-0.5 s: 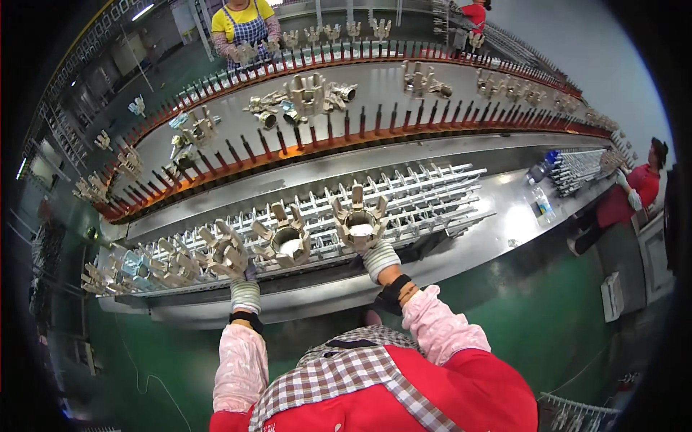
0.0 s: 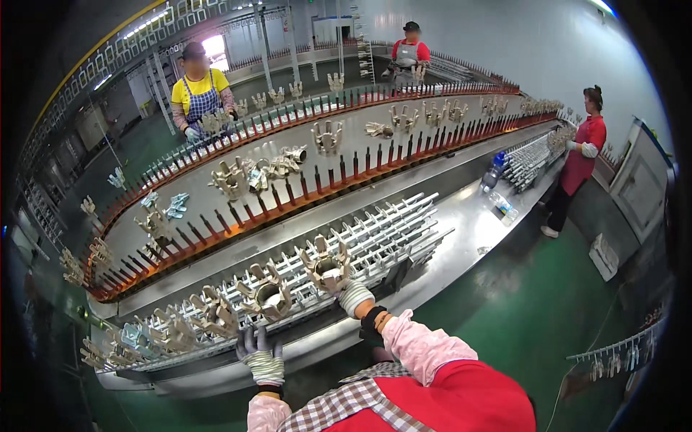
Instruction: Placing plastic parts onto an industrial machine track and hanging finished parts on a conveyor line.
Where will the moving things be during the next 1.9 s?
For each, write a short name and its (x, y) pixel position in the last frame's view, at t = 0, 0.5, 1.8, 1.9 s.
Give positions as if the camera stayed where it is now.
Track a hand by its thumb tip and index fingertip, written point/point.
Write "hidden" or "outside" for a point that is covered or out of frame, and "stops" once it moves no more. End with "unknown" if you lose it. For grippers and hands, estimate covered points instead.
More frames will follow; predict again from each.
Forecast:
beige pronged plastic part: (328, 269) (353, 269) stops
beige pronged plastic part: (435, 114) (435, 114) (435, 214) (433, 217)
left hand: (278, 346)/(260, 329) (286, 326)/(266, 314) (308, 313)/(299, 302) (309, 314)/(300, 303)
right hand: (334, 292)/(338, 290) (384, 228)/(377, 225) (420, 254)/(417, 253) (421, 258)/(418, 257)

